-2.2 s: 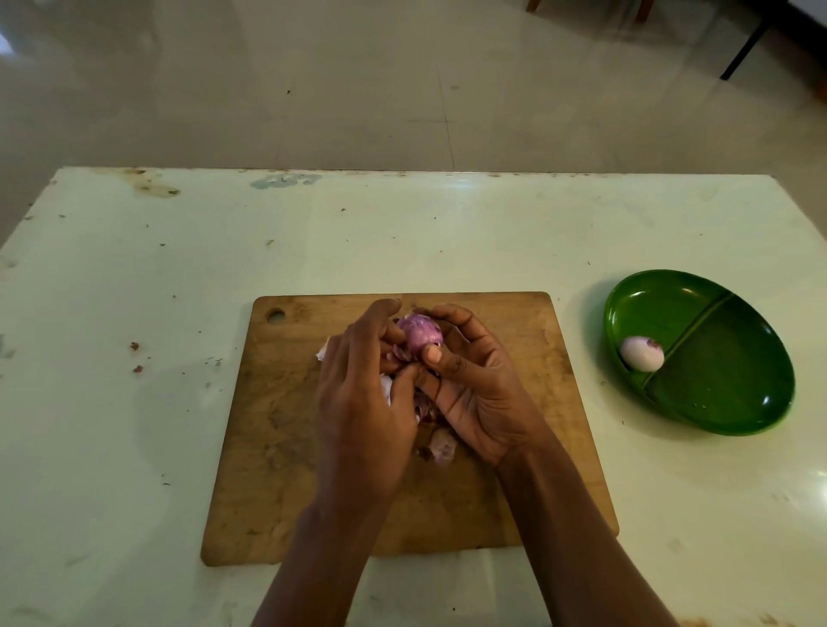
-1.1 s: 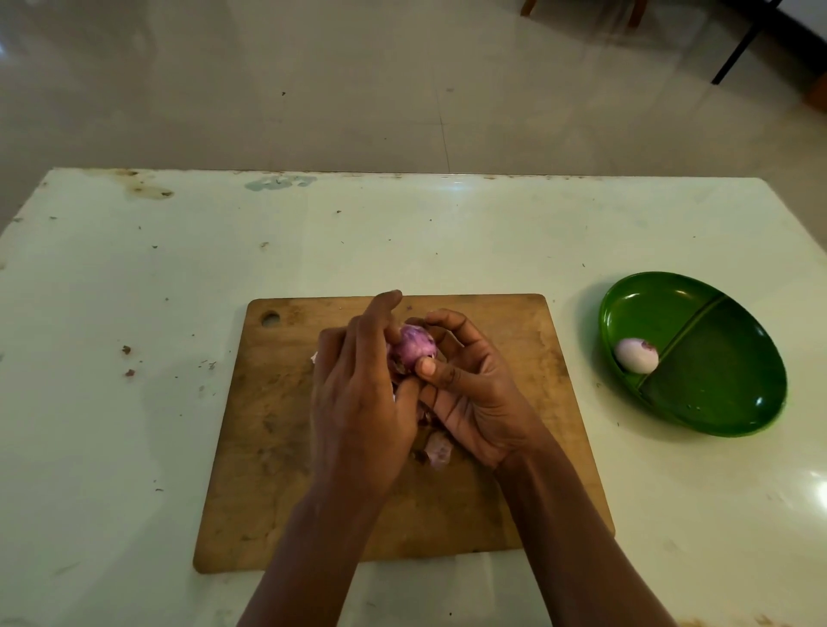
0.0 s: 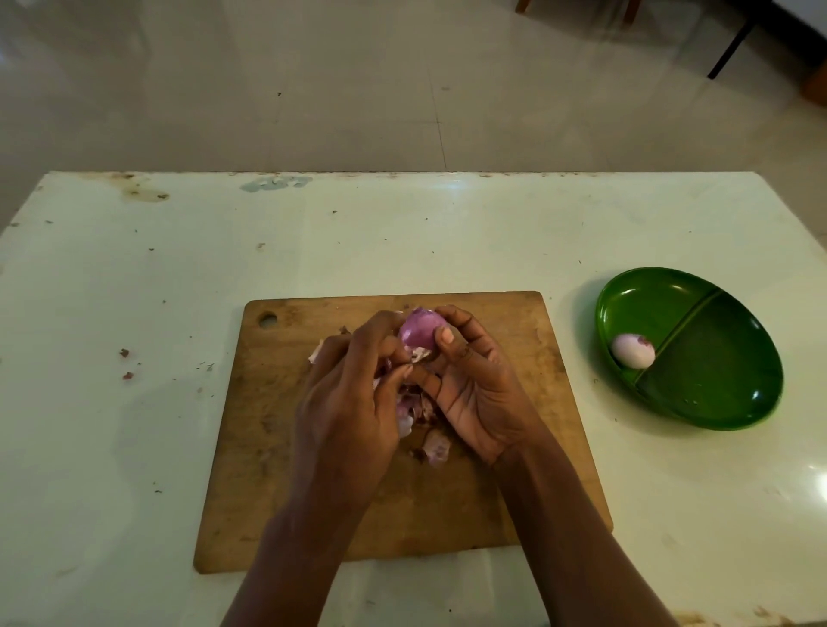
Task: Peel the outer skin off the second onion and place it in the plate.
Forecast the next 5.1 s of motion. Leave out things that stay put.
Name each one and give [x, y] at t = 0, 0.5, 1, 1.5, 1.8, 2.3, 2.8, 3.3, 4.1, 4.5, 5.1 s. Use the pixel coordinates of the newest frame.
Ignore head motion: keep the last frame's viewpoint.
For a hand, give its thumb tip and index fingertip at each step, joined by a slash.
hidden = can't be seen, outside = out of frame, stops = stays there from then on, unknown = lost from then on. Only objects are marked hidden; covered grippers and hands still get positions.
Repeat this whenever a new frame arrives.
small purple onion: [423, 331] [449, 320] [435, 324] [428, 325] [431, 326] [423, 333] [415, 335] [411, 336] [417, 332] [415, 333] [442, 319]
left hand: [403, 370]/[390, 310] [416, 389]/[414, 342] [425, 353]/[405, 329] [421, 351]/[408, 296] [425, 349]/[404, 290] [453, 372]/[406, 282] [424, 370]/[400, 292] [421, 370]/[388, 289] [417, 363]/[400, 298] [417, 364]/[394, 299] [433, 371]/[413, 358]
right hand: [436, 339]/[424, 311] [469, 317]/[440, 303] [461, 322]/[428, 311] [440, 335]/[430, 316] [439, 335]/[433, 314] [441, 332]/[413, 311] [434, 337]/[404, 311] [430, 339]/[403, 313] [430, 345]/[413, 311] [428, 343]/[410, 310] [465, 315]/[436, 308]

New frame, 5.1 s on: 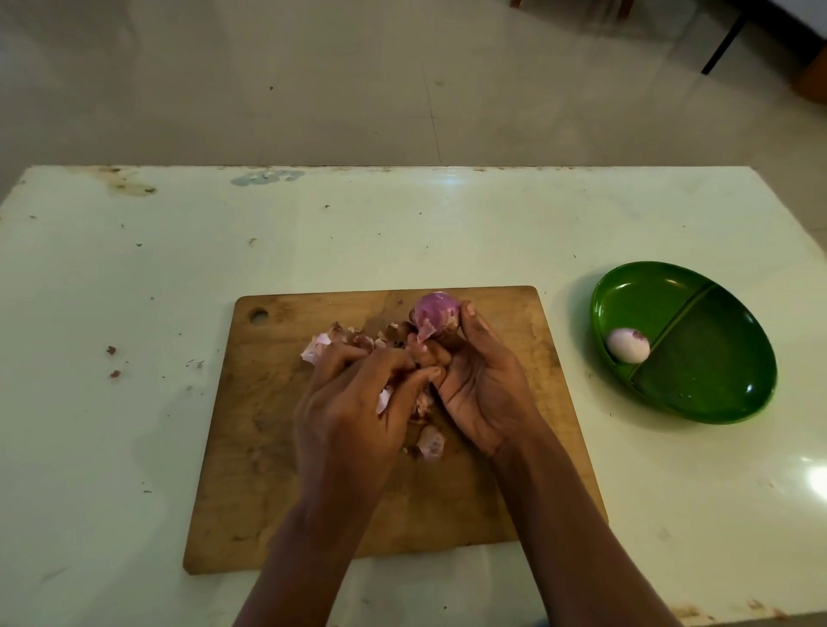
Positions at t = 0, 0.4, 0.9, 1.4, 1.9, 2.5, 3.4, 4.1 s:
small purple onion: [437, 314] [426, 321] [421, 323] [421, 323] [419, 327] [413, 333] [416, 321] [431, 315]
left hand: [428, 367]/[407, 354] [441, 348]/[388, 279] [416, 334]/[398, 290] [416, 335]/[399, 313] [406, 341]/[399, 321] [426, 357]/[397, 294] [400, 336]/[384, 313] [355, 340]/[348, 323]
right hand: [460, 310]/[430, 304] [453, 316]/[420, 304] [431, 324]/[416, 301] [435, 329]/[412, 301] [432, 335]/[419, 308] [425, 329]/[396, 305] [423, 338]/[410, 299] [454, 308]/[414, 301]

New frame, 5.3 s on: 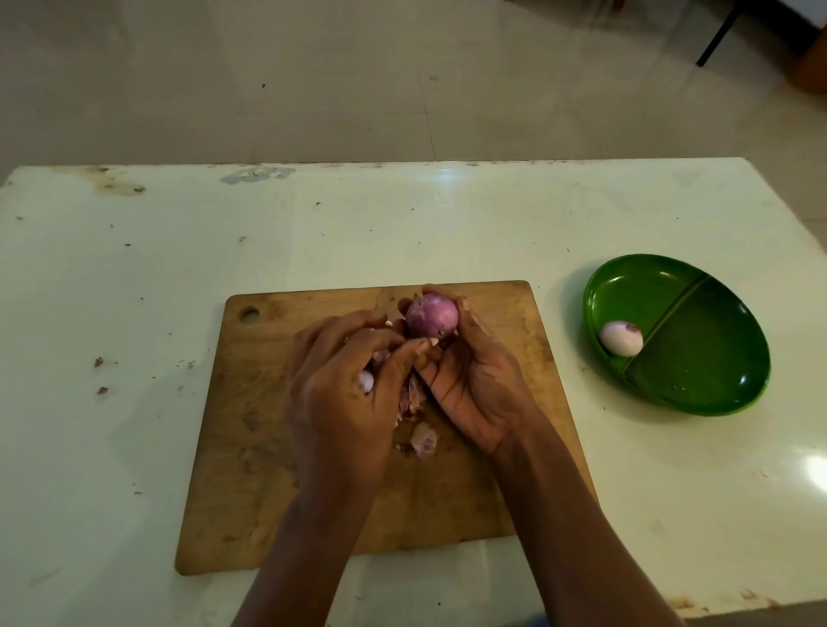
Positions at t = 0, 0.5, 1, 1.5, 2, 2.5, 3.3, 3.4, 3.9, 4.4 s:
small purple onion: [432, 317] [425, 317] [432, 308] [438, 303] [419, 302] [421, 313] [430, 311] stops
left hand: [413, 339]/[393, 326] [439, 343]/[402, 292] [430, 334]/[411, 309] [424, 333]/[406, 314] [444, 310]/[387, 285] [437, 338]/[403, 285] [425, 318]/[410, 293] [420, 325]/[409, 304] [433, 332]/[403, 296] [423, 338]/[420, 311]
right hand: [451, 309]/[417, 295] [447, 310]/[411, 299] [456, 304]/[413, 297] [465, 299]/[419, 297] [438, 315]/[415, 282] [438, 314]/[410, 289] [442, 323]/[419, 286] [449, 316]/[422, 284] [446, 323]/[426, 290] [444, 325]/[424, 293]

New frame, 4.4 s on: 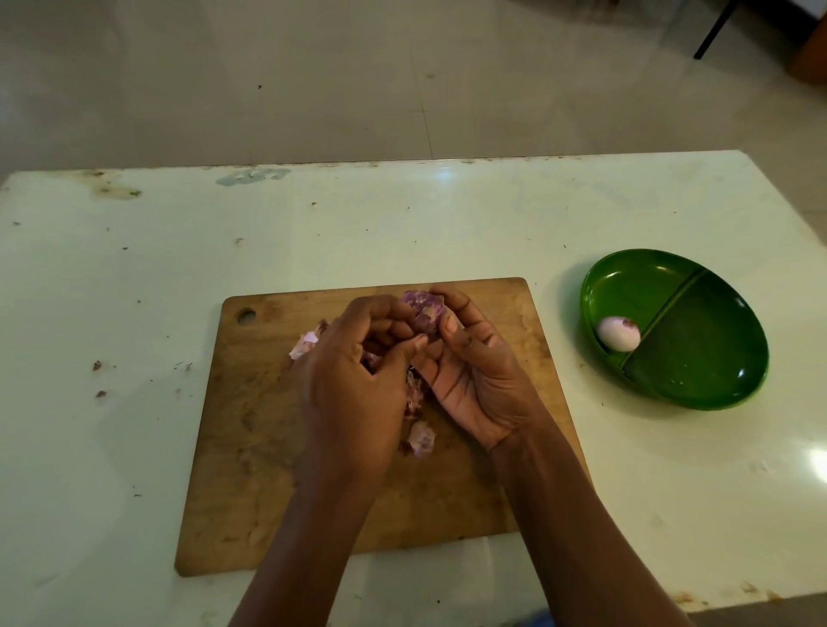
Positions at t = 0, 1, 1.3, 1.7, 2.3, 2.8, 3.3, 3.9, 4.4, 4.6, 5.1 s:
small purple onion: [423, 312] [427, 313] [426, 313] [435, 311] [429, 325] [418, 330] [416, 326] [411, 320] [413, 320] [416, 317] [405, 322]
left hand: [418, 336]/[415, 310] [424, 332]/[411, 304] [413, 336]/[411, 303] [427, 334]/[385, 262] [421, 333]/[385, 264] [410, 338]/[393, 300] [396, 339]/[383, 278] [415, 345]/[381, 297] [403, 341]/[365, 296] [386, 352]/[343, 291] [412, 341]/[381, 317]
right hand: [438, 323]/[419, 292] [443, 318]/[421, 288] [443, 323]/[423, 289] [435, 339]/[424, 284] [427, 352]/[418, 299] [421, 354]/[404, 308] [419, 340]/[407, 310] [440, 316]/[399, 303] [436, 326]/[403, 306] [440, 319]/[406, 300] [430, 324]/[394, 305]

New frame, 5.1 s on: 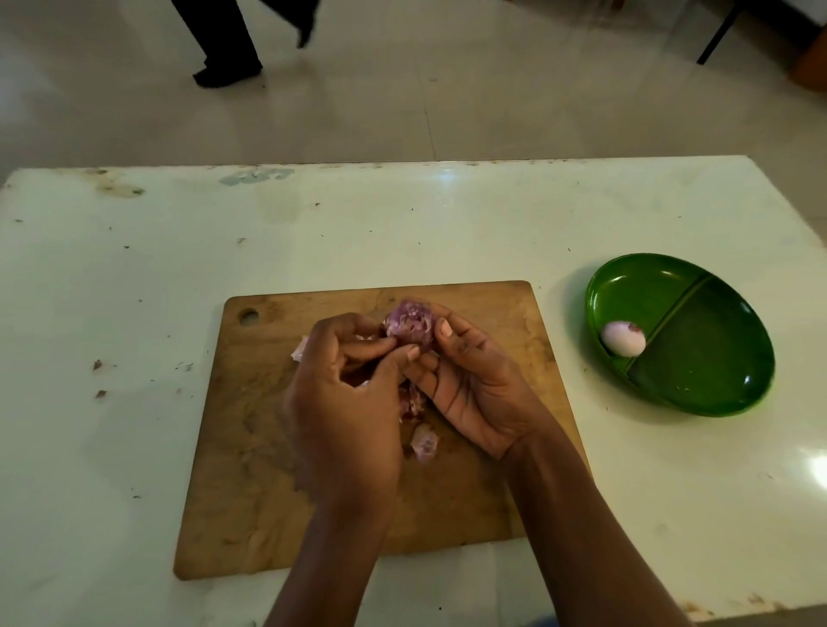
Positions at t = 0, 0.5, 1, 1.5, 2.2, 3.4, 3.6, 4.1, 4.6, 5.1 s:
small purple onion: [410, 324] [429, 318] [443, 320] [428, 332] [432, 344] [405, 346] [402, 346] [402, 349] [399, 342] [410, 332]
left hand: [417, 344]/[386, 320] [390, 340]/[380, 325] [395, 343]/[375, 315] [442, 347]/[408, 304] [366, 311]/[364, 296] [401, 365]/[348, 313] [401, 369]/[348, 320] [402, 373]/[358, 327] [395, 362]/[373, 334] [385, 338]/[384, 326]
right hand: [435, 327]/[398, 307] [460, 312]/[410, 308] [475, 315]/[431, 306] [449, 299]/[399, 314] [448, 305]/[398, 327] [412, 366]/[413, 337] [408, 368]/[410, 338] [410, 371]/[406, 339] [409, 354]/[407, 335] [432, 318]/[401, 320]

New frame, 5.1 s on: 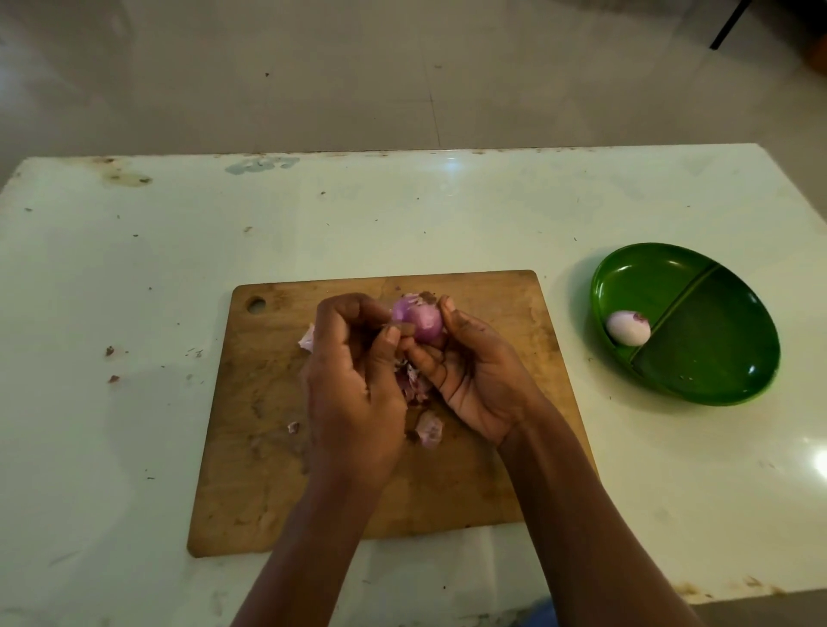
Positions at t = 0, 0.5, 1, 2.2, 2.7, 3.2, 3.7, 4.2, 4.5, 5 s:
small purple onion: [417, 318] [421, 310] [425, 329] [434, 328] [428, 332] [430, 327] [433, 329] [429, 328] [427, 324] [420, 330]
left hand: [393, 324]/[392, 311] [420, 332]/[393, 300] [441, 352]/[413, 291] [442, 350]/[404, 279] [447, 345]/[412, 271] [442, 338]/[417, 290] [441, 343]/[414, 296] [443, 349]/[401, 294] [432, 345]/[388, 292] [439, 346]/[398, 284]
right hand: [438, 305]/[408, 306] [444, 299]/[410, 296] [438, 298]/[407, 311] [437, 293]/[418, 317] [431, 294]/[408, 319] [435, 292]/[405, 324] [439, 292]/[401, 326] [442, 286]/[406, 319] [436, 286]/[406, 321] [427, 290]/[393, 320]

